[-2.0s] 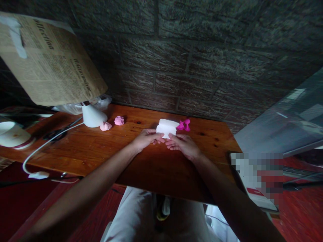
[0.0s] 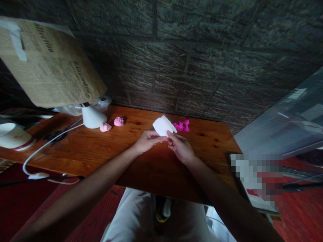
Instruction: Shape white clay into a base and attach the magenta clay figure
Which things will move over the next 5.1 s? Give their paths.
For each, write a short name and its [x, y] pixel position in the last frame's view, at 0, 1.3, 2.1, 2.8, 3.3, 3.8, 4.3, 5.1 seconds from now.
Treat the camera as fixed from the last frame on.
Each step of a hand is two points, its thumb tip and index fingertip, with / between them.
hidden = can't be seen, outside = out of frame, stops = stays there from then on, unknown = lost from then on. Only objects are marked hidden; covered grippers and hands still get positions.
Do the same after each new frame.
flat white clay sheet: [165, 126] [164, 128] [162, 131] [186, 103] [182, 115] stops
left hand: [168, 139]/[167, 139] [164, 134]/[163, 135] [162, 129]/[161, 134] [172, 105]/[172, 105] [177, 113]/[177, 112] [176, 116]/[177, 114] stops
right hand: [167, 132]/[168, 138] [166, 133]/[167, 138] [163, 134]/[164, 134] [187, 102]/[190, 106] [184, 114]/[186, 117] [184, 117]/[188, 121] [183, 117]/[188, 121] [184, 118]/[186, 121]

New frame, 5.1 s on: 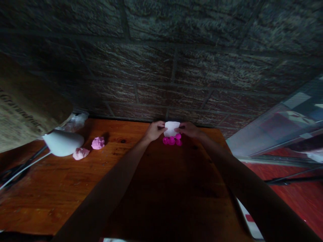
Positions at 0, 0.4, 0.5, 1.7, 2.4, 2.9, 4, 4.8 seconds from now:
flat white clay sheet: [172, 128] [173, 121] [173, 120] [167, 156] stops
left hand: [167, 129]/[167, 125] [165, 122]/[164, 119] [163, 120]/[163, 117] [162, 156]/[162, 154] [162, 162]/[164, 151] [163, 165]/[163, 142] [177, 199]/[171, 166] [173, 192]/[168, 165]
right hand: [175, 130]/[177, 133] [175, 122]/[176, 125] [175, 120]/[176, 123] [177, 145]/[177, 142] [171, 162]/[175, 158] unknown

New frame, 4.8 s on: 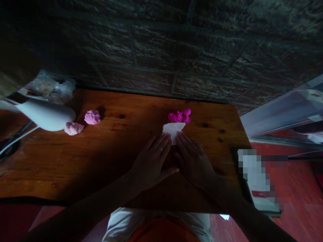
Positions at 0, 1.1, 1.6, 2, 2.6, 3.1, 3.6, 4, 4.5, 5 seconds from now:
left hand: [178, 170]/[174, 143] [179, 170]/[175, 143] [179, 170]/[172, 143] [176, 168]/[173, 144] [182, 174]/[174, 145] [183, 176]/[177, 145] [183, 175]/[178, 145] [187, 176]/[181, 145] [188, 176]/[182, 143] [170, 163]/[168, 141]
right hand: [177, 154]/[173, 138] [175, 157]/[173, 140] [175, 155]/[171, 141] [174, 158]/[171, 143] [176, 157]/[172, 144] [177, 158]/[172, 145] [179, 157]/[173, 144] [180, 156]/[175, 143] [179, 156]/[175, 141] [177, 158]/[174, 144]

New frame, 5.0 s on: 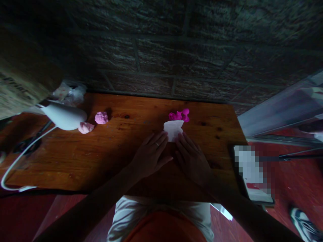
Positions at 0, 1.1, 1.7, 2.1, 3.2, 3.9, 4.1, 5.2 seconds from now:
left hand: [170, 157]/[168, 138] [176, 164]/[171, 141] [178, 166]/[175, 142] [181, 167]/[176, 141] [183, 166]/[177, 139] [182, 164]/[174, 138] [184, 166]/[174, 137] [174, 165]/[169, 141]

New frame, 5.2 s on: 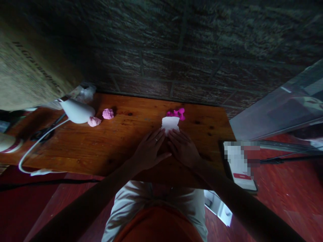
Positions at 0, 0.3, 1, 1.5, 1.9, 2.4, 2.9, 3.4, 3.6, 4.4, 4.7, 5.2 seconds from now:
left hand: [170, 155]/[167, 134] [171, 154]/[167, 134] [174, 157]/[171, 135] [157, 123]/[154, 117] [160, 109]/[160, 105] [167, 117]/[168, 108] [168, 120]/[170, 107] [167, 117]/[167, 106] [167, 116]/[167, 108] [166, 117]/[169, 111] stops
right hand: [170, 143]/[165, 135] [169, 142]/[165, 135] [172, 140]/[167, 135] [182, 117]/[182, 114] [182, 119]/[183, 113] [181, 119]/[182, 113] [182, 119]/[183, 114] [182, 118]/[184, 114] [183, 119]/[184, 114] [182, 115]/[181, 115] [186, 117]/[186, 116] [193, 113]/[196, 106]

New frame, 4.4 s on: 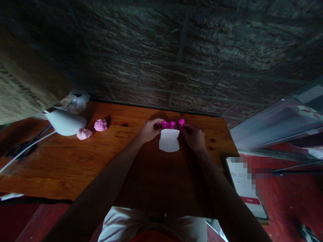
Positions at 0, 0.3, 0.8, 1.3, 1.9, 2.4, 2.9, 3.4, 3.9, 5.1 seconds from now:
magenta flower-shaped piece: [165, 124] [165, 124] [164, 124] [163, 123] [160, 120] [153, 123] [162, 142] stops
magenta star-shaped piece: [172, 124] [172, 124] [171, 123] [169, 121] [165, 124] [164, 124] [171, 126] [170, 145] [168, 144] [167, 144]
magenta round-headed piece: [181, 122] [187, 125] [185, 133] stops
left hand: [164, 129]/[167, 123] [165, 128]/[166, 124] [165, 128]/[166, 124] [166, 127]/[166, 123] [163, 125]/[161, 120] [157, 129]/[155, 122] [164, 145]/[164, 139] [161, 147]/[162, 140] stops
right hand: [181, 128]/[180, 127] [186, 130]/[185, 129] [193, 127]/[196, 119] [178, 120]/[172, 117] [170, 126]/[164, 126] [167, 128]/[164, 129] [172, 129]/[169, 124] [173, 146]/[166, 140] [170, 146]/[165, 137] [183, 135]/[182, 127]

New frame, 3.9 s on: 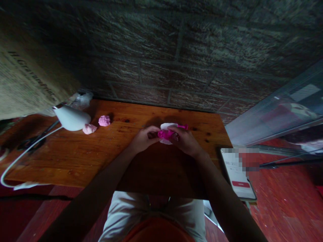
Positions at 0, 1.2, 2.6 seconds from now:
left hand: [162, 139]/[162, 134] [161, 140]/[161, 132] [162, 138]/[157, 116]
right hand: [170, 138]/[165, 130] [182, 129]/[180, 122] [176, 133]/[175, 130]

